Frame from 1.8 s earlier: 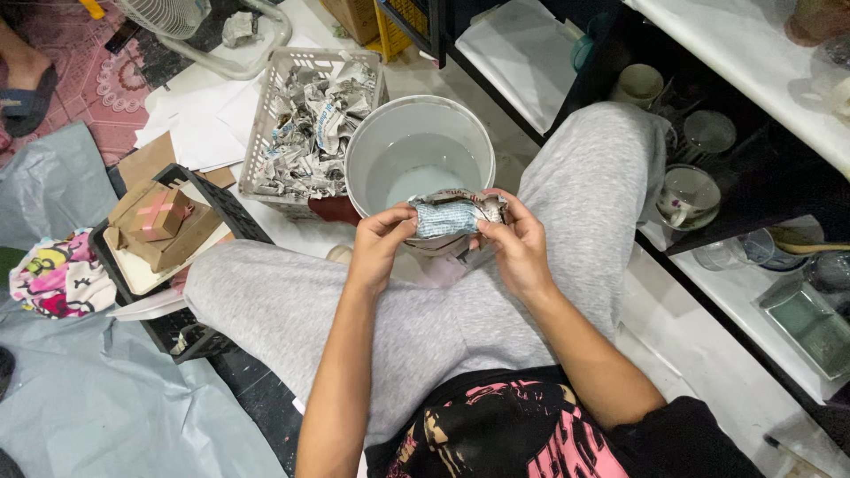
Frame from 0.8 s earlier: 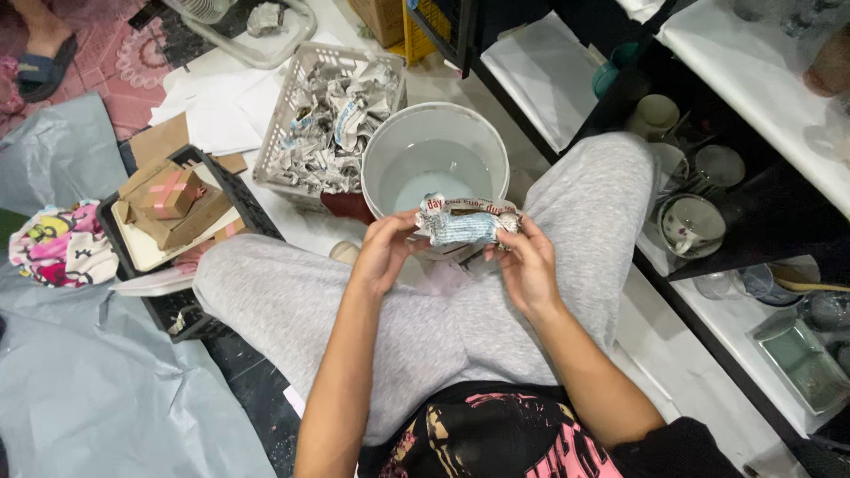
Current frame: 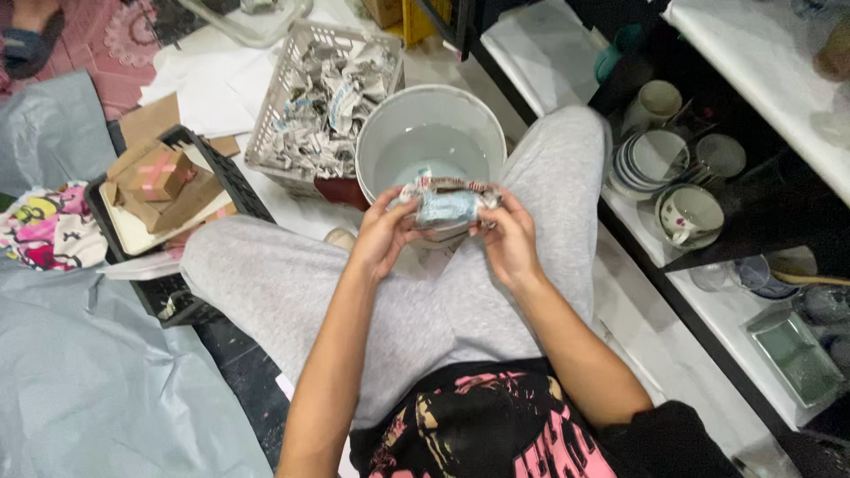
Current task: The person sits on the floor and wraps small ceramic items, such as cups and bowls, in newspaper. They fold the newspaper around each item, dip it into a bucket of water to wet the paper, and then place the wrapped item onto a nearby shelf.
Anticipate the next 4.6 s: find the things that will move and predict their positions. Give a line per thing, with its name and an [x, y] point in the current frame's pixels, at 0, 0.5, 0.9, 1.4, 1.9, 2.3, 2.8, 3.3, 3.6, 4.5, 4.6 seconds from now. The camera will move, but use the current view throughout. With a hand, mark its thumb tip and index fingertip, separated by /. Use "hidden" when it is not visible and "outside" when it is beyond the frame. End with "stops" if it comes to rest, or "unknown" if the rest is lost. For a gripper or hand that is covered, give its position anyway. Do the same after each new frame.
newspaper sheet with blue panel and yellow photo: [449, 203] [446, 201] [444, 204] [449, 203] [443, 210] [442, 208] [447, 217] [455, 220] [454, 225] [435, 226] [434, 226]
left hand: [410, 199]/[412, 186] [415, 205]/[408, 189] [414, 205]/[409, 189] [417, 204]/[413, 189] [415, 204]/[409, 188] [397, 210]/[391, 189] [415, 226]/[408, 220] [421, 220]/[418, 220] [421, 228]/[423, 231] [402, 216]/[413, 223] [400, 215]/[411, 223]
right hand: [485, 208]/[482, 185] [477, 213]/[476, 190] [476, 215]/[477, 193] [478, 214]/[475, 198] [474, 214]/[473, 195] [484, 216]/[478, 193] [477, 233]/[476, 207] [490, 233]/[487, 208] [491, 234]/[487, 211] [467, 238]/[466, 218] [465, 238]/[464, 219]

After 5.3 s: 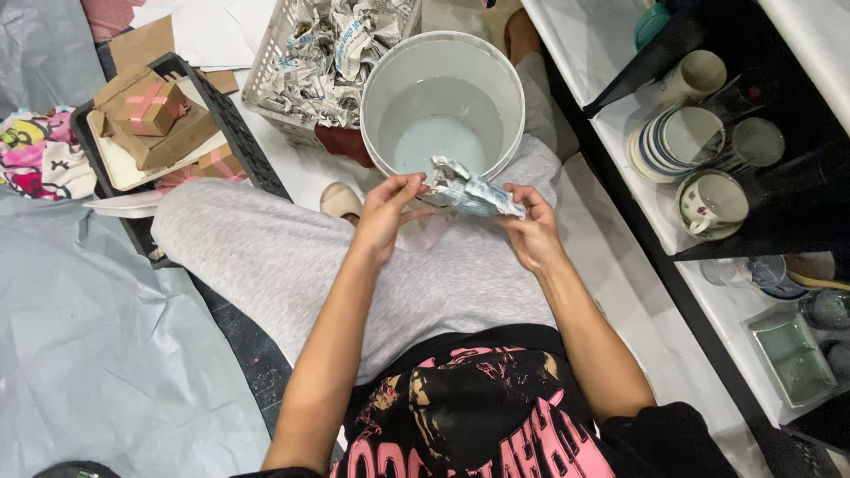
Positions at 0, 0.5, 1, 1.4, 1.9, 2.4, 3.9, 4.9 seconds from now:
newspaper sheet with blue panel and yellow photo: [470, 191] [447, 181] [457, 190] [459, 186] [477, 188] [480, 194] [477, 202] [473, 214]
left hand: [418, 179]/[427, 178] [437, 175]/[442, 168] [447, 180]/[455, 173] [445, 207]/[457, 186] [469, 219]/[467, 187] [471, 227]/[473, 187] [470, 230]/[476, 182] [470, 234]/[478, 196]
right hand: [500, 221]/[514, 200] [482, 209]/[488, 202] [501, 188]/[483, 180] [501, 191]/[498, 182] [480, 208]/[489, 192] [503, 185]/[503, 179] [489, 190]/[485, 185] [477, 200]/[474, 185]

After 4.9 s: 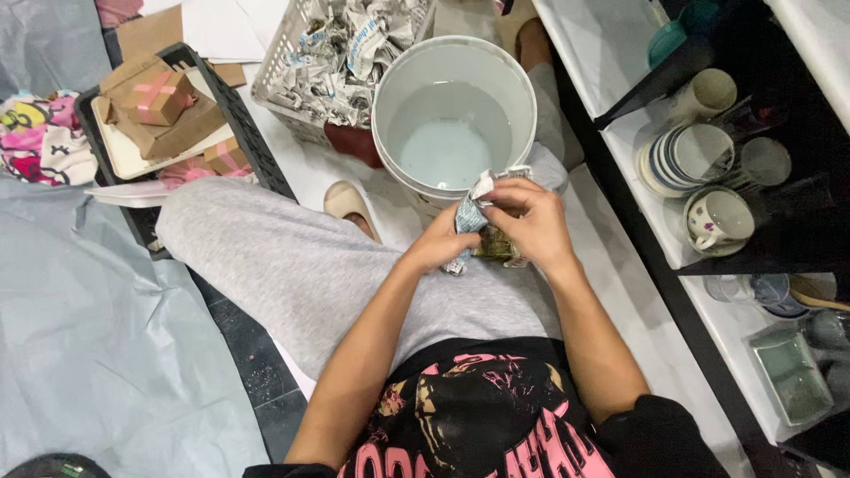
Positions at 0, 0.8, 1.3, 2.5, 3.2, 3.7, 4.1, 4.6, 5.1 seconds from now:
newspaper sheet with blue panel and yellow photo: [482, 219] [469, 198] [467, 194] [461, 185] [448, 193] [444, 176] [452, 174] [445, 172] [504, 208]
left hand: [477, 238]/[486, 202] [453, 211]/[470, 201] [446, 206]/[465, 195] [440, 200]/[456, 190] [439, 200]/[453, 193] [423, 198]/[439, 182] [417, 200]/[438, 185] [429, 201]/[444, 186] [477, 225]/[491, 205]
right hand: [487, 206]/[485, 190] [495, 176]/[487, 166] [483, 188]/[480, 181] [508, 163]/[508, 155] [424, 131]/[428, 107] [461, 176]/[461, 166] [453, 216]/[450, 201] [456, 227]/[455, 193] [617, 162]/[642, 132]

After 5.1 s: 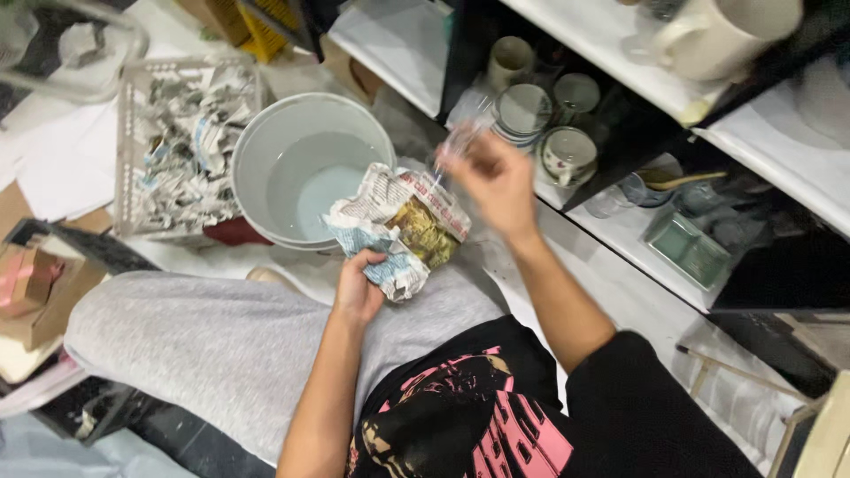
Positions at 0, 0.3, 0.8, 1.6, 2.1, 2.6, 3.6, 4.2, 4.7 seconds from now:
newspaper sheet with blue panel and yellow photo: [397, 230] [413, 240] [428, 245] [450, 249] [455, 249] [455, 244] [394, 197] [379, 200] [394, 202]
small clear glass: [458, 139] [572, 19] [574, 8] [558, 13] hidden hidden hidden hidden hidden
left hand: [380, 256]/[386, 232] [396, 262]/[398, 239] [413, 268]/[416, 248] [419, 276]/[436, 243] [419, 285]/[437, 240] [426, 283]/[433, 243] [378, 235]/[369, 213] [370, 239]/[357, 217] [359, 262]/[322, 207]
right hand: [446, 158]/[455, 124] [559, 17]/outside outside [496, 83]/outside [508, 94]/[552, 41] [522, 83]/[558, 29] [422, 264]/[430, 219] [396, 281]/[405, 260] [446, 267]/[457, 264]

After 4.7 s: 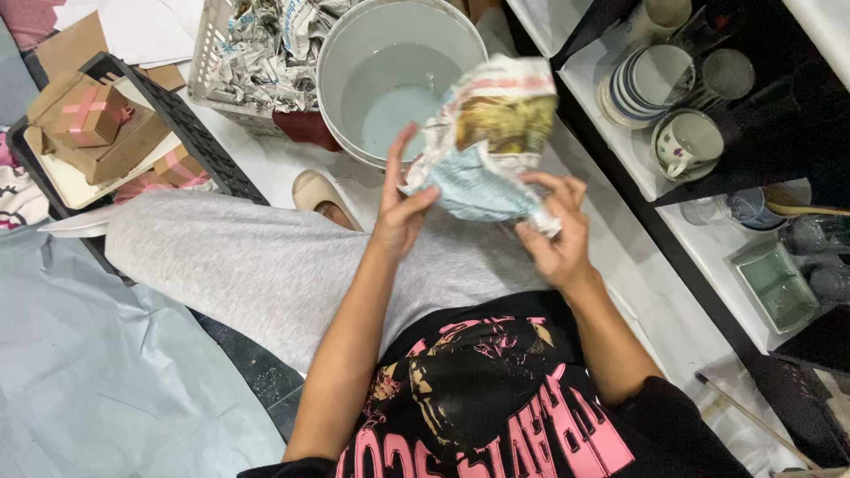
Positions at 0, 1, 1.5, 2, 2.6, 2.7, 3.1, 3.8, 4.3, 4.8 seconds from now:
newspaper sheet with blue panel and yellow photo: [489, 143] [483, 202] [496, 200] [483, 207] [489, 195] [497, 190] [461, 188] [444, 202] [454, 210] [466, 212]
left hand: [437, 198]/[411, 129] [432, 169]/[439, 167] [464, 211]/[455, 168] [462, 210]/[457, 165] [455, 206]/[431, 145] [462, 208]/[459, 167] [437, 177]/[460, 177] [433, 182]/[433, 163] [453, 201]/[444, 153] [458, 213]/[465, 213]
right hand: [520, 228]/[532, 227] [518, 197]/[527, 158] [527, 204]/[535, 195] [521, 191]/[526, 177] [522, 196]/[534, 149] [521, 187]/[534, 138] [474, 213]/[473, 170] [481, 202]/[486, 185] [473, 239]/[470, 189] [481, 209]/[481, 203]

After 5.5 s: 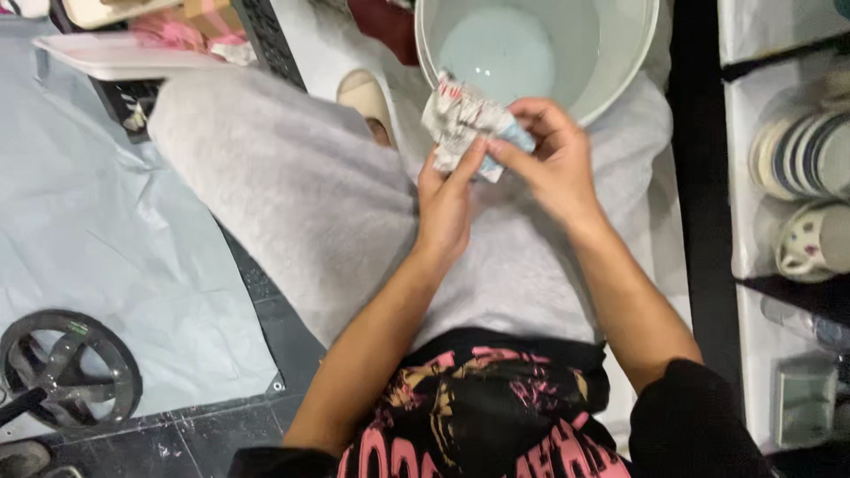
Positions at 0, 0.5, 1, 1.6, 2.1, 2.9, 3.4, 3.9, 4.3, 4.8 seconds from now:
newspaper sheet with blue panel and yellow photo: [470, 125] [380, 17] outside hidden hidden hidden hidden hidden hidden hidden
item wrapped in black-and-white newspaper: hidden hidden hidden hidden hidden outside outside outside [586, 128] [526, 166]
left hand: [473, 146]/[474, 126] [386, 38]/[372, 27] outside outside outside outside outside outside [597, 171]/[574, 65] [510, 140]/[513, 118]
right hand: [494, 144]/[504, 112] [467, 162]/[460, 122] [436, 204]/[418, 178] [550, 76]/[513, 72] [536, 92]/[509, 78] outside outside outside [596, 119]/[585, 84] [541, 149]/[522, 120]

